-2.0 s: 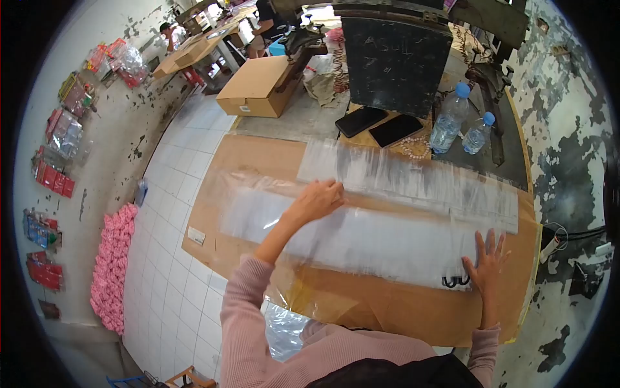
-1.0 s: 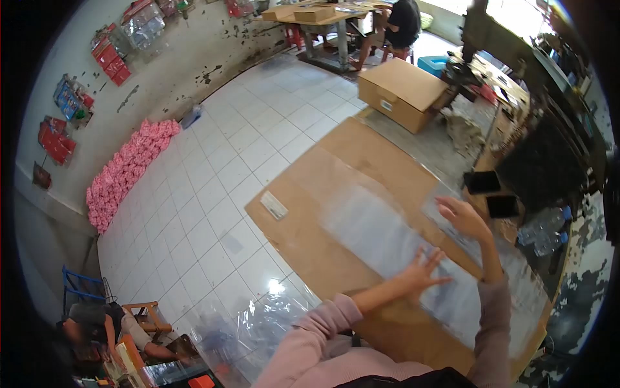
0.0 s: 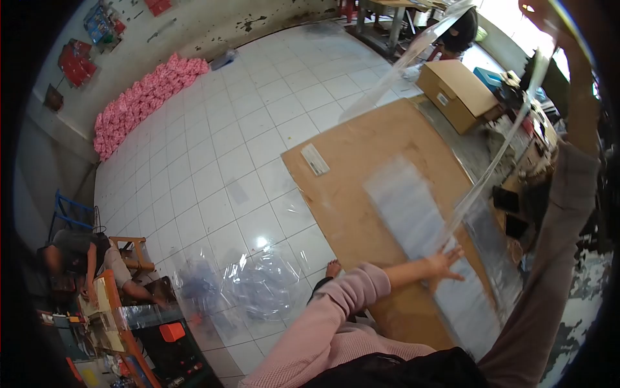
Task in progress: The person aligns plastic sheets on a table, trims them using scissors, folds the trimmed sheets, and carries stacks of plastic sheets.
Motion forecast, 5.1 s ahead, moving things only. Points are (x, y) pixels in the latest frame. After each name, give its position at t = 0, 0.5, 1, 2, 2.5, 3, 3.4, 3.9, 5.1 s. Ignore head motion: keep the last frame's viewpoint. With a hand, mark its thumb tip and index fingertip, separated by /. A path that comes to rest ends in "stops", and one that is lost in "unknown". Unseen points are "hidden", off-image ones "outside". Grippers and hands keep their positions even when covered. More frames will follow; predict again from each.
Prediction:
long clear plastic sheet: (513, 107) (521, 285) (464, 292) (436, 283) (452, 298) (443, 291) (434, 273) (434, 273) (427, 68)
left hand: (426, 295)/(463, 280) (427, 295)/(468, 275) (446, 251)/(467, 226) (448, 320)/(485, 286) (447, 310)/(485, 292) (437, 306)/(480, 295) (417, 267)/(464, 254) (416, 273)/(459, 254) (414, 274)/(452, 253)

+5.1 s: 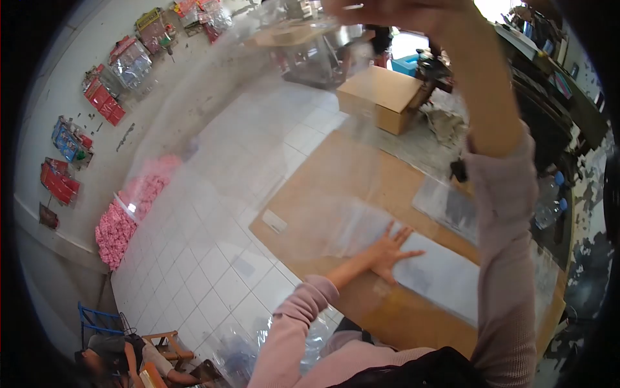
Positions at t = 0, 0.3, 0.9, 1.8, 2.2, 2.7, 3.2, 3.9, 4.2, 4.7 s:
long clear plastic sheet: (281, 126) (407, 277) (368, 253) (447, 285) (410, 274) (445, 280) (450, 279) (427, 275) (419, 256) (332, 207)
right hand: outside (496, 268)/(493, 261) (348, 221)/(362, 200) (522, 296)/(521, 284) (456, 289)/(460, 277) (563, 304)/(560, 305) (552, 294)/(552, 293) (548, 292)/(551, 282) (438, 205)/(440, 198) (263, 166)/(267, 170)

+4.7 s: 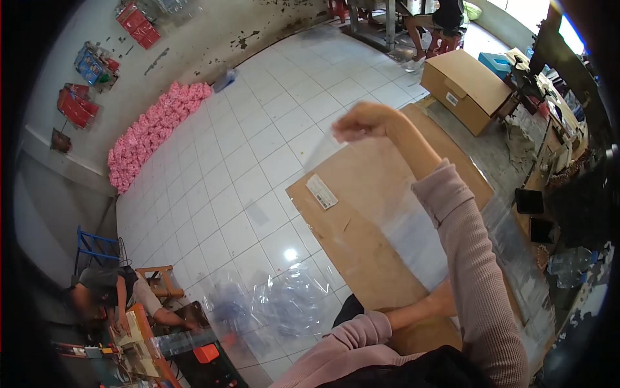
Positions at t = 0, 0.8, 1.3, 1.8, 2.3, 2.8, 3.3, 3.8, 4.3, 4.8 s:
long clear plastic sheet: (387, 189) (530, 325) (502, 323) (506, 318) (493, 313) (483, 291) (494, 311) (489, 315) (488, 314) (473, 302)
left hand: (462, 314)/(474, 287) (466, 273)/(471, 242) (469, 264)/(470, 241) (453, 299)/(460, 280) (438, 275)/(426, 278) (395, 152)/(375, 157) (391, 184)/(366, 162) (458, 323)/(501, 299) (454, 320)/(496, 308) (452, 322)/(495, 309)

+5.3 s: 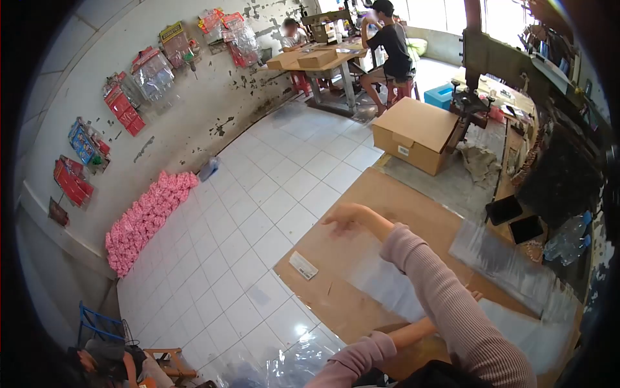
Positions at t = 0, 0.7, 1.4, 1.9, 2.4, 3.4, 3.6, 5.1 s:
long clear plastic sheet: (387, 272) (582, 230) (493, 326) (498, 329) (488, 331) (473, 324) (479, 329) (458, 313)
left hand: (475, 325)/(488, 303) (453, 348)/(489, 318) (458, 348)/(492, 319) (462, 310)/(454, 268) (448, 300)/(454, 280) (447, 348)/(456, 337) (449, 345)/(458, 329) (462, 303)/(462, 279)

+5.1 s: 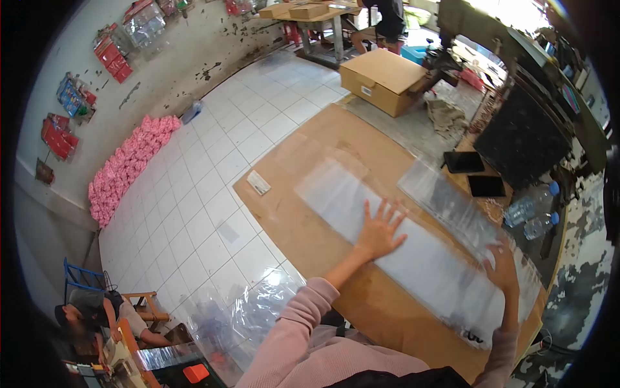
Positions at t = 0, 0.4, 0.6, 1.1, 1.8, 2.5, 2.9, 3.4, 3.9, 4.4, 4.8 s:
long clear plastic sheet: (402, 247) (339, 186) (321, 171) (435, 100) (450, 274) (431, 265) (405, 235) (328, 155) (410, 207) (527, 300) (496, 290)
left hand: (405, 236)/(406, 210) (399, 245)/(400, 222) (403, 239)/(402, 217) (406, 243)/(409, 218) (397, 235)/(404, 212) (433, 307)/(474, 276) (441, 312)/(472, 284) (436, 310)/(466, 283) unknown
right hand: (486, 262)/(490, 247) (311, 133)/(318, 137) (273, 125)/(280, 127) (510, 22)/outside (534, 304)/(538, 295) (511, 313)/(521, 305) (400, 186)/(401, 179) (270, 70)/(270, 73) unknown

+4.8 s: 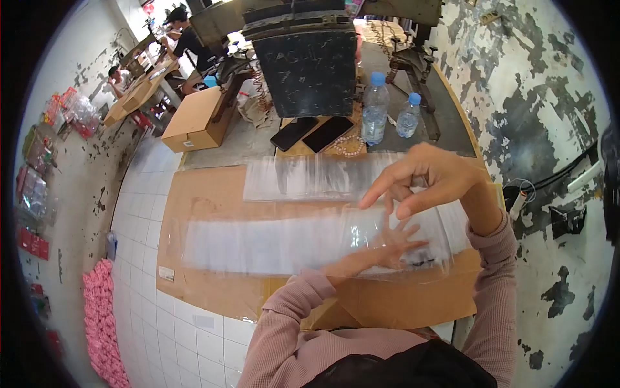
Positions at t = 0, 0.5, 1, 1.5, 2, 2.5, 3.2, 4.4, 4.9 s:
black-handled scissors: (421, 262) (421, 262) (421, 262) (421, 262) (421, 262) (419, 265) (426, 284) (426, 246) (407, 237)
left hand: (406, 268)/(424, 237) (327, 254)/(302, 228) (231, 261)/(238, 245) (246, 262)/(237, 263) (390, 270)/(404, 234) (393, 269)/(407, 239) (389, 269)/(400, 226) (395, 269)/(404, 227) (391, 272)/(387, 231)
right hand: (406, 220)/(372, 199) (452, 220)/(433, 209) (443, 209)/(442, 209) (437, 202)/(437, 201) (452, 202)/(446, 202) (423, 262)/(434, 257) (424, 298)/(439, 285) (419, 242)/(422, 224) (404, 235)/(408, 217)

